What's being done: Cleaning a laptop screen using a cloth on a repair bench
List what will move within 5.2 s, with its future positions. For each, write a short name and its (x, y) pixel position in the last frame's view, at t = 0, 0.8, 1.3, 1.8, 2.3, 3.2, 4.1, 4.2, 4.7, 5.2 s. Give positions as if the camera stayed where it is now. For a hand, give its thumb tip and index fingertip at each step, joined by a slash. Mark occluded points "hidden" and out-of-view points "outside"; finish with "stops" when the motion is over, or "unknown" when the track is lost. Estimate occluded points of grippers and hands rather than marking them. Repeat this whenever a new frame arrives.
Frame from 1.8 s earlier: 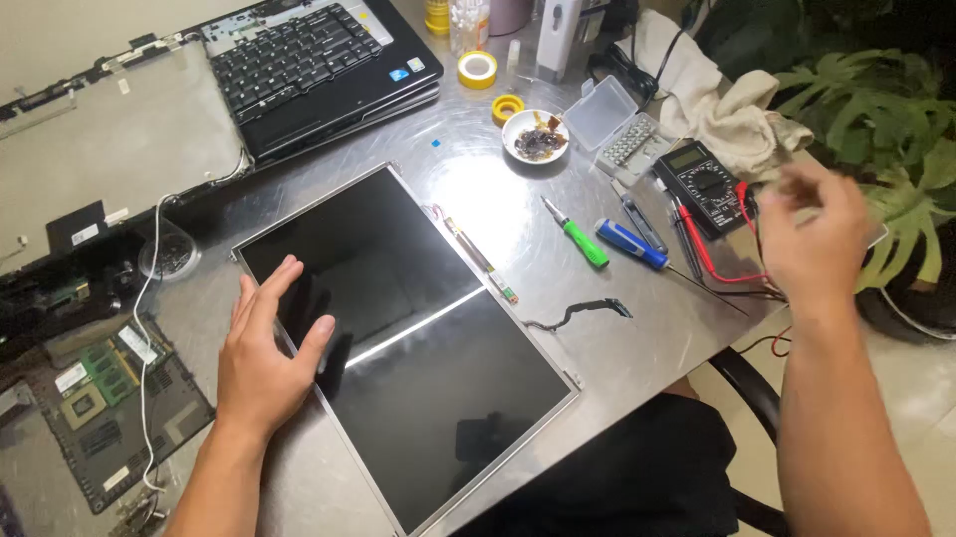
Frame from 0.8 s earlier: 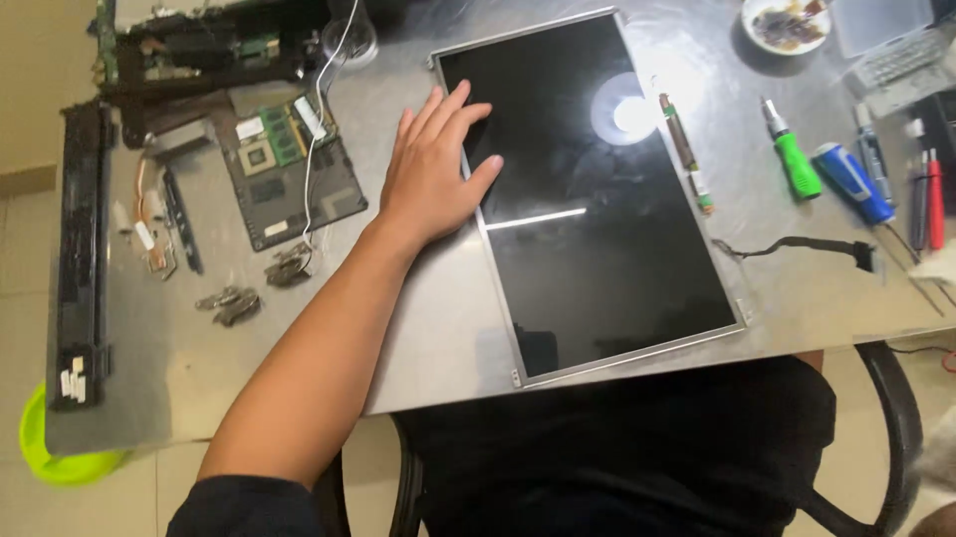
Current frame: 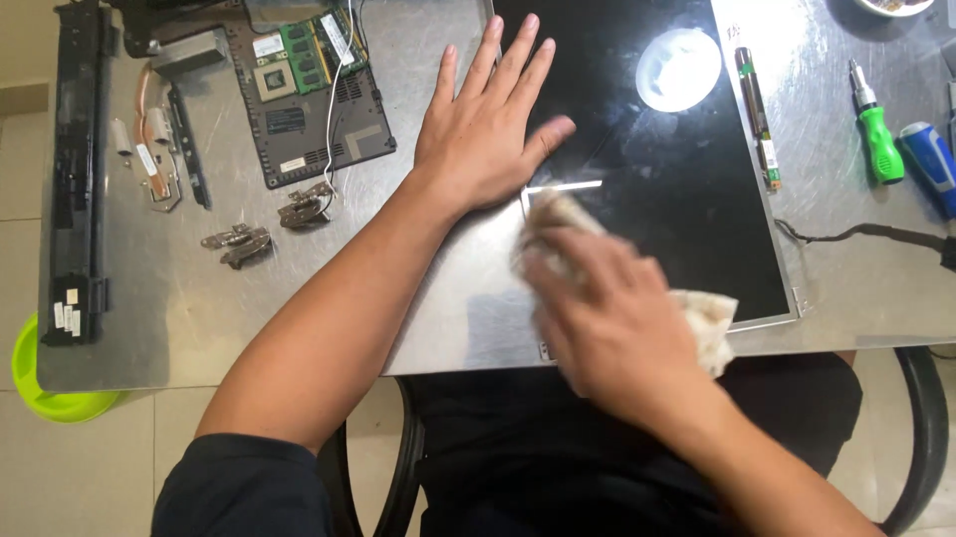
stained off-white cloth: (627, 291) (726, 275) (754, 286) (705, 281) (711, 266) (640, 139) (617, 170) (622, 184) (591, 164) (631, 202)
laptop LCD screen panel: (639, 161) (647, 169) (653, 167) (633, 164) (632, 160) (630, 113) (597, 106) (596, 104) (597, 106) (598, 114)
left hand: (571, 124)/(549, 47) (572, 133)/(551, 46) (573, 132)/(553, 45) (569, 131)/(554, 50) (569, 133)/(556, 51) (617, 356)/(686, 346) (601, 368)/(674, 355) (603, 374)/(673, 356) (598, 374)/(664, 372) (563, 398)/(657, 380)
right hand: (552, 303)/(540, 257) (621, 316)/(660, 233) (659, 332)/(708, 253) (605, 217)/(636, 135) (607, 183)/(652, 102) outside (514, 197)/(474, 127) (543, 229)/(496, 181) (478, 98)/(449, 56) (528, 203)/(493, 147)

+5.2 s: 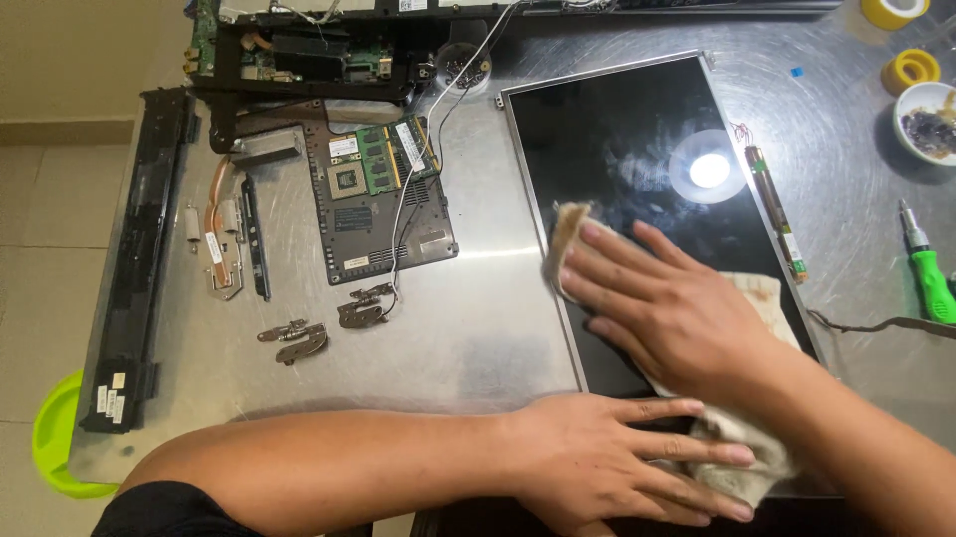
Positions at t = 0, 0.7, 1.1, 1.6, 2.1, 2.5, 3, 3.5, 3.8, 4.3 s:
stained off-white cloth: (702, 343) (765, 390) (694, 259) (681, 235) (708, 262) (691, 266) (760, 431) (726, 415) (670, 279) (697, 316)
laptop LCD screen panel: (657, 236) (666, 262) (659, 265) (662, 269) (721, 271) (733, 271) (729, 273) (726, 279) stops
left hand: (616, 529)/(721, 524) (637, 326)/(616, 223) (634, 327)/(612, 224) (635, 326)/(617, 225) (640, 324)/(601, 211) (640, 353)/(604, 218) (636, 398)/(616, 214) (631, 413)/(615, 222) (632, 416)/(611, 223) (633, 414)/(606, 217)
right hand: (592, 325)/(560, 268) (655, 350)/(676, 272) (639, 131)/(652, 84) (627, 101)/(627, 66) (654, 136)/(641, 93) (605, 163)/(587, 114) (651, 401)/(623, 355) (628, 319)/(628, 311) (614, 144)/(608, 134) (630, 220)/(636, 223)

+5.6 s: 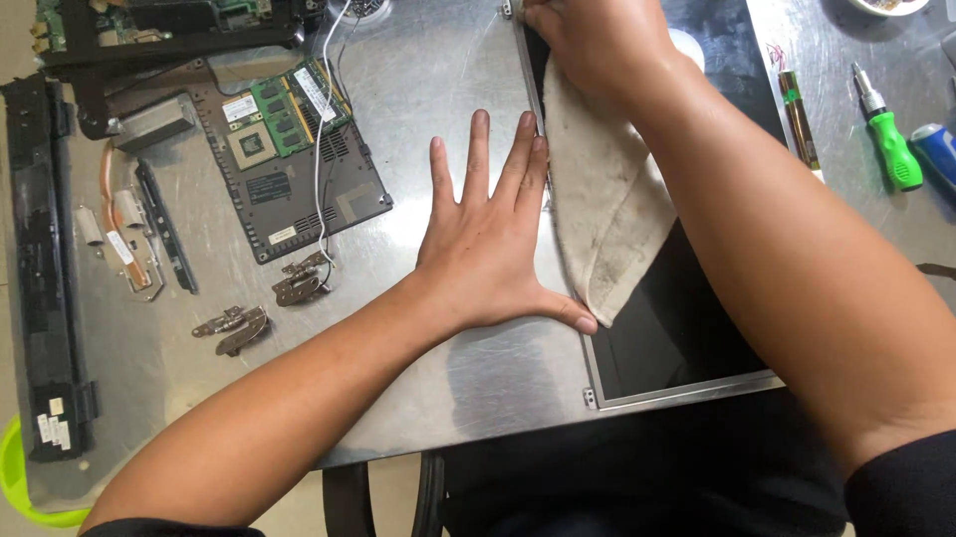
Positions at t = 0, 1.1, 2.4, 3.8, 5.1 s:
stained off-white cloth: hidden (754, 392) (675, 367) (674, 368) (600, 156)
laptop LCD screen panel: (669, 176) (670, 186) (676, 196) (678, 186) (664, 164)
left hand: (599, 339)/(540, 136) (596, 333)/(550, 132) outside/(601, 519) outside/(615, 519) (617, 491)/(633, 500)

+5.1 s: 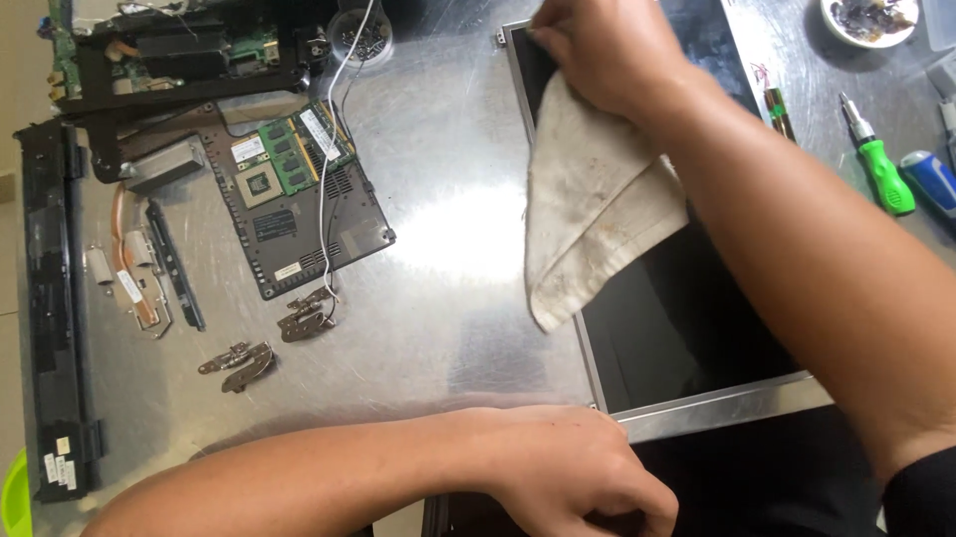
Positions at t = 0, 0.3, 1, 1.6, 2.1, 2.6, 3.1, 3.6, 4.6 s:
stained off-white cloth: (597, 186) (617, 234) (690, 415) (790, 382) (801, 374) (786, 332) (744, 352) (712, 230) (712, 303)
laptop LCD screen panel: (660, 201) (665, 197) (673, 206) (677, 205) (671, 213) (680, 210) (684, 212) (679, 217) (673, 219)
left hand: (624, 531)/outside outside outside (657, 399)/(644, 420) (649, 440)/(678, 344) (653, 438)/(658, 300) (647, 439)/(655, 303) (647, 441)/(661, 305) (642, 441)/(673, 314)

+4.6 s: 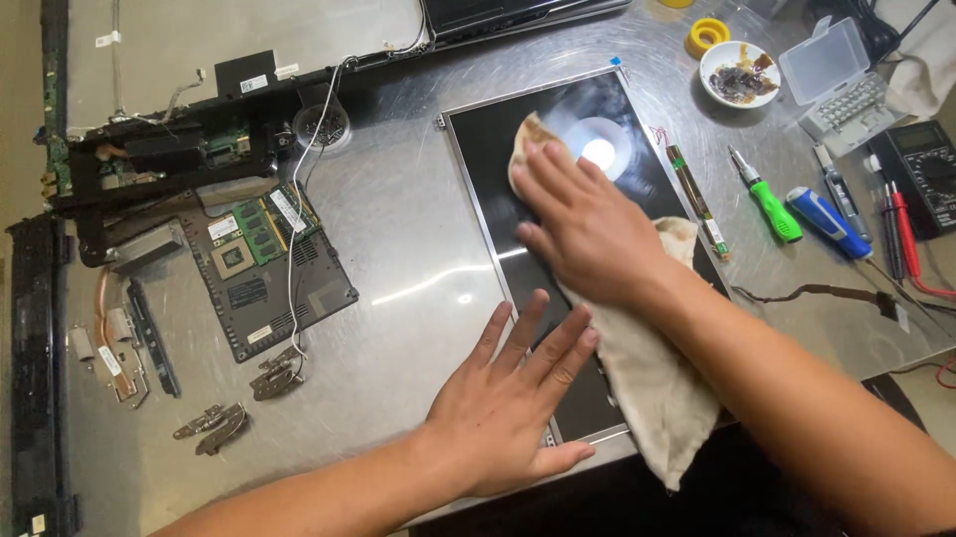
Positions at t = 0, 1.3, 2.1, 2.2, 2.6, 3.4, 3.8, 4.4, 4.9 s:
stained off-white cloth: (635, 321) (628, 424) (646, 386) (707, 364) (653, 411) (629, 339) (643, 374) (662, 376) (648, 350)
left hand: (591, 454)/(597, 332) (589, 466)/(606, 333) (591, 453)/(600, 321) (591, 452)/(600, 322) (586, 455)/(597, 318) (597, 461)/(595, 318) (598, 459)/(576, 307) (589, 465)/(562, 300) (586, 464)/(563, 302)
right hand: (515, 225)/(513, 161) (627, 479)/(589, 426) (608, 472)/(604, 377) (628, 461)/(662, 343) (573, 519)/(563, 389) (587, 426)/(580, 334) (539, 433)/(543, 306) (533, 389)/(535, 273) (530, 357)/(533, 242)

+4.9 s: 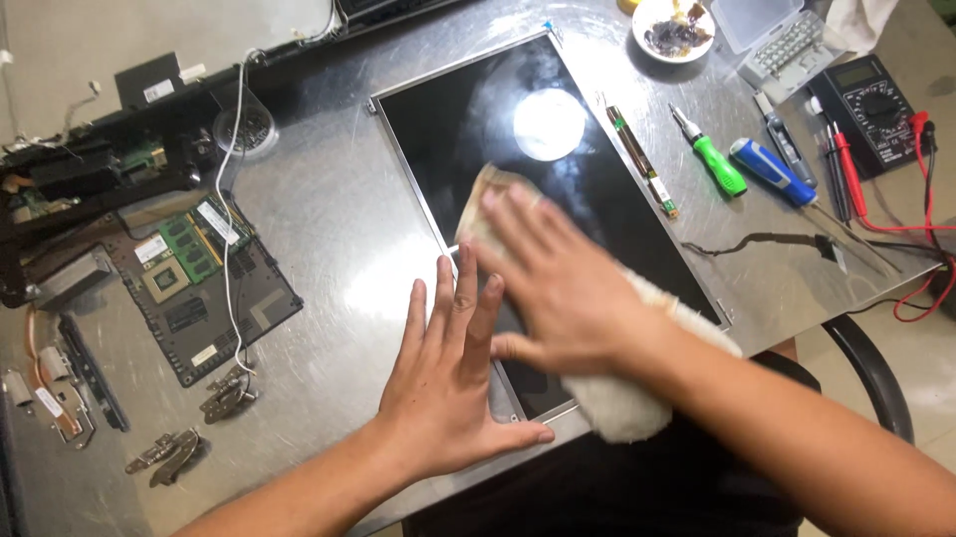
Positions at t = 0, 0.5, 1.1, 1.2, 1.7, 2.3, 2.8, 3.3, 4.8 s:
stained off-white cloth: (597, 321) (594, 300) (591, 285) (599, 296) (602, 240) (519, 231) (595, 364) (577, 350) (548, 380)
laptop LCD screen panel: (542, 221) (535, 220) (533, 213) (534, 215) (526, 207) (526, 208) (534, 219) (537, 205) (534, 195)
left hand: (551, 441)/(497, 283) (551, 437)/(501, 284) (551, 421)/(521, 298) (548, 417)/(519, 316) (539, 412)/(547, 362) (533, 410)/(537, 368) (540, 412)/(536, 331) (541, 416)/(513, 346) (513, 391)/(519, 319)
right hand: (483, 341)/(471, 225) (475, 230)/(480, 146) (475, 195)/(477, 123) (479, 220)/(471, 151) (502, 132)/(508, 73) (376, 166)/(366, 94) (479, 360)/(440, 310) (515, 302)/(479, 256) (581, 408)/(535, 385)

